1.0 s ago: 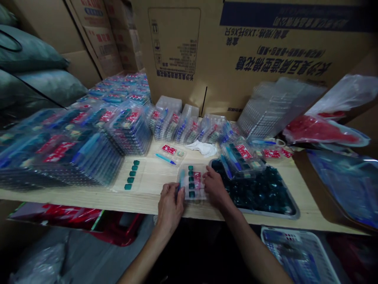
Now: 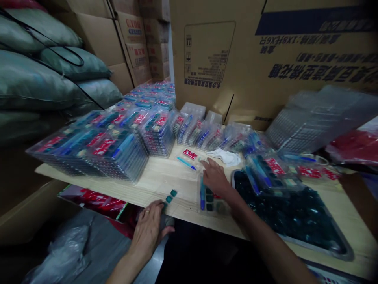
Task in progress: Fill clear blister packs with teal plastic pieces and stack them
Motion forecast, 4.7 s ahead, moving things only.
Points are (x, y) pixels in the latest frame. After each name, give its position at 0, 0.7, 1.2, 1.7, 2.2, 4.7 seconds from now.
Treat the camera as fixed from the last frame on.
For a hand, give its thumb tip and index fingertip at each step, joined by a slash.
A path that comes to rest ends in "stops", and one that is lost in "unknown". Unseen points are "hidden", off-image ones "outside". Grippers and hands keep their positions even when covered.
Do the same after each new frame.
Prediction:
clear insert with teal pieces: (164, 204) (168, 177) (170, 175) (168, 176) (212, 192) hidden
blister pack with pen and red card: (190, 159) (175, 180) (174, 178) (171, 176) (214, 193) hidden
stack of filled blister packs: (272, 174) (272, 174) (272, 174) (272, 174) (272, 174) (163, 183)
left hand: (169, 223)/(165, 205) (165, 174)/(158, 166) (164, 177)/(161, 171) (162, 181)/(160, 172) (204, 194)/(200, 182) (141, 188)/(132, 183)
right hand: (205, 173)/(202, 163) (188, 188)/(184, 176) (180, 188)/(182, 169) (179, 184)/(176, 172) (223, 197)/(219, 184) (166, 181)/(168, 179)

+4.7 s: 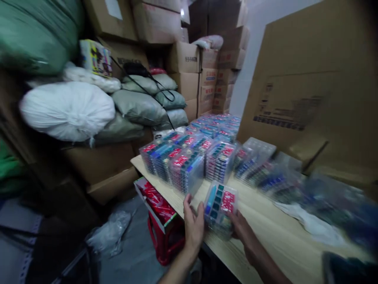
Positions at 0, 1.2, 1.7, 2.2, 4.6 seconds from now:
stack of filled blister packs: (221, 208) (196, 189) (196, 183) (201, 181) (201, 181)
short stack of unfilled blister packs: (281, 181) (281, 181) (281, 181) (281, 181) (262, 223)
right hand: (225, 208)/(224, 206) (201, 190)/(200, 191) (202, 198)/(202, 191) (298, 241)/(286, 222) (272, 217)/(269, 212)

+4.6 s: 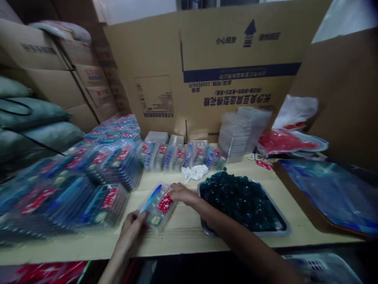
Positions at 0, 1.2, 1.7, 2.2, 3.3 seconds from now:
short stack of unfilled blister packs: (158, 207) (145, 210) stops
leaning stack of unfilled blister packs: (155, 156) (156, 160) (156, 164) (145, 178) (157, 181)
left hand: (145, 210)/(141, 215) (152, 172)/(142, 166) (156, 174)/(147, 168) (136, 200)/(134, 193) (138, 196)/(139, 193)
right hand: (170, 194)/(169, 192) (163, 162)/(161, 157) (149, 161)/(152, 151) (139, 180)/(142, 167) (154, 189)/(149, 174)

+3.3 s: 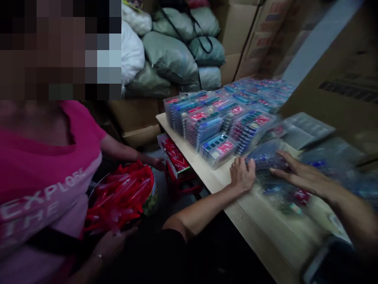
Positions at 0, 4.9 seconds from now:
left hand: (251, 162)/(249, 158) (176, 213)/(178, 214)
right hand: (272, 171)/(274, 152) (174, 210)/(175, 197)

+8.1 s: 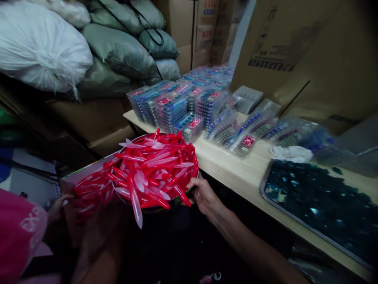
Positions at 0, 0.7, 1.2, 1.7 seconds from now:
round bowl of red plastic pieces: (155, 172) (198, 230) (195, 212) (200, 204)
right hand: (190, 187)/(187, 171) (225, 248)/(216, 212) (211, 221)/(209, 204) (219, 218)/(220, 217)

